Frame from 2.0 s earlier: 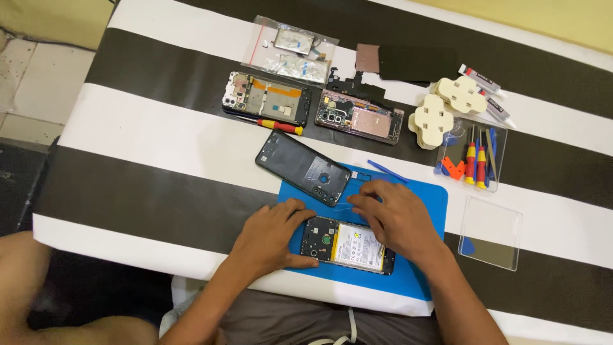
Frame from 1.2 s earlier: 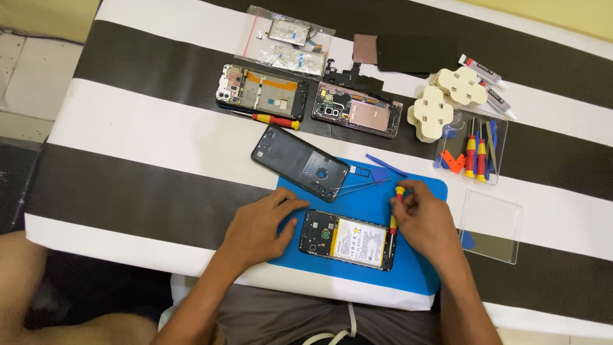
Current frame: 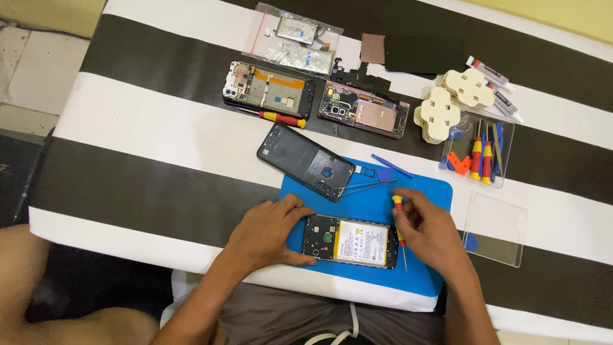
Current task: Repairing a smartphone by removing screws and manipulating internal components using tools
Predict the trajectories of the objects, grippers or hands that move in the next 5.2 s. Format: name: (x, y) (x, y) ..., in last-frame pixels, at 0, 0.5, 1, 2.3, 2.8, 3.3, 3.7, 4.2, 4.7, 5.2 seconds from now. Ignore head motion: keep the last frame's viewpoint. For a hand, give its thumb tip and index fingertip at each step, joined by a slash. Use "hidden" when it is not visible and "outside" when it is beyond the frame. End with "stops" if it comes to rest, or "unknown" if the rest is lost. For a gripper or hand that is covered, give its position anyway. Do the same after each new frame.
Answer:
red and yellow screwdriver: (400, 230) (386, 223) hidden (424, 215) stops
metal tweezers: (368, 187) (368, 187) (356, 194) (350, 214) (343, 215) (339, 214) stops
right hand: (399, 212)/(395, 191) (383, 205)/(376, 180) (363, 192)/(358, 188) (363, 218)/(344, 212) (352, 214)/(342, 213) (349, 213)/(340, 212) stops

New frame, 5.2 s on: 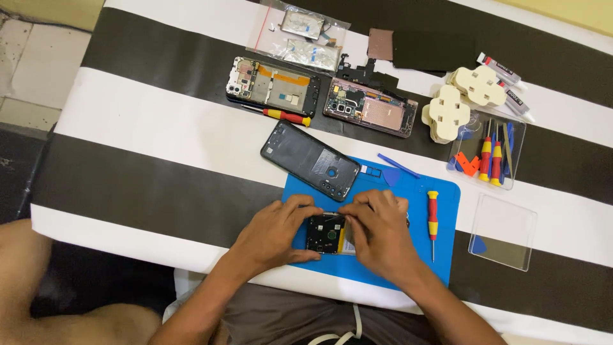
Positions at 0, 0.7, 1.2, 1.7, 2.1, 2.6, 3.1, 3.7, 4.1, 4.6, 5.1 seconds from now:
metal tweezers: (340, 216) (341, 212) (384, 187) (380, 189) (371, 193) (340, 214) (344, 211) (350, 209) stops
right hand: (351, 214)/(343, 214) (352, 209)/(343, 210) (392, 189)/(384, 184) (385, 188)/(377, 184) (379, 194)/(370, 191) (351, 210)/(341, 212) (357, 210)/(347, 215) (364, 205)/(355, 211) (365, 208)/(354, 213) (366, 209)/(354, 214) (357, 205)/(349, 207)

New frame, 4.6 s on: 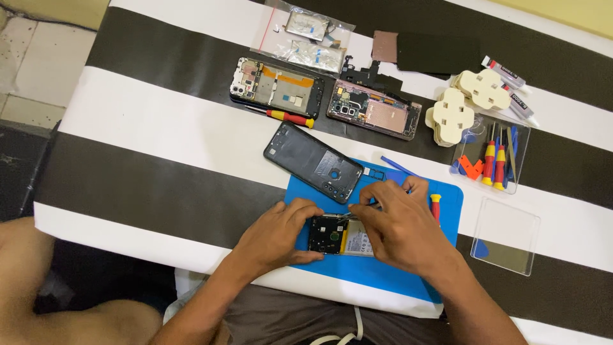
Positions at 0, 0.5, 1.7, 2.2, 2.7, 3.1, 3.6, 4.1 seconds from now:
right hand: (368, 213)/(356, 217) (359, 208)/(351, 210) (350, 214)/(346, 218) (350, 214)/(346, 216) (354, 213)/(351, 213) (353, 211)/(350, 212) (354, 207)/(350, 208) (355, 207)/(351, 207)

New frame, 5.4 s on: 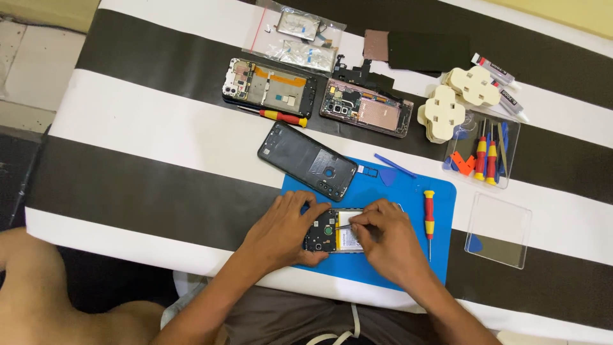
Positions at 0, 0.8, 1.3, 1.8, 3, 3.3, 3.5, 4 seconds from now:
red and yellow screwdriver: (429, 222) (429, 222) (429, 221) (396, 232) (349, 246) (340, 249) (339, 245) (344, 247)
metal tweezers: (351, 226) (349, 226) (398, 176) stops
left hand: (322, 257)/(327, 205) (323, 255)/(326, 207) (320, 251)/(324, 203) (320, 251)/(326, 200) (319, 245)/(326, 197) (326, 248)/(332, 204) (340, 246)/(353, 237) (344, 252)/(340, 239)
right hand: (354, 226)/(350, 221) (352, 228)/(348, 221) (430, 199)/(444, 198) (391, 241)/(413, 210) (340, 249)/(358, 241) (344, 244)/(332, 248) (344, 245)/(334, 246) (342, 254)/(338, 241)

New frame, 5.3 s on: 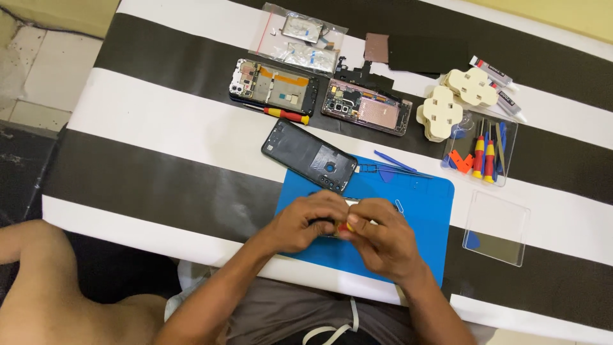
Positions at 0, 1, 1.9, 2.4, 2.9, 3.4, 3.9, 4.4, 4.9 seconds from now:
metal tweezers: (397, 172) (397, 172) (397, 172) (397, 172) (398, 172) (383, 229) (355, 239) stops
left hand: (344, 230)/(343, 227) (343, 245)/(333, 223) (337, 227)/(345, 224) (340, 243)/(340, 224) (343, 246)/(338, 228) (339, 245)/(339, 226) stops
right hand: (344, 232)/(344, 220) (338, 237)/(347, 222) (350, 226)/(343, 220) (351, 232)/(354, 206) (406, 177)/(405, 167) (385, 233)/(380, 225) (359, 244)/(360, 235) stops

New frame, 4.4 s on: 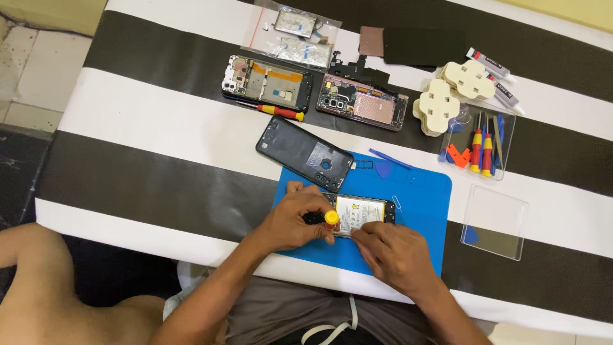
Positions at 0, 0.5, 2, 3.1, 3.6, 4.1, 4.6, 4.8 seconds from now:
metal tweezers: (351, 236) (348, 236) (350, 235) (431, 185) (435, 185) (447, 192) stops
right hand: (356, 242)/(355, 233) (353, 241)/(354, 235) (355, 243)/(354, 234) (436, 187)/(434, 184) (442, 187)/(440, 183) (451, 197)/(450, 189) (456, 201)/(454, 195) (459, 201)/(455, 194)

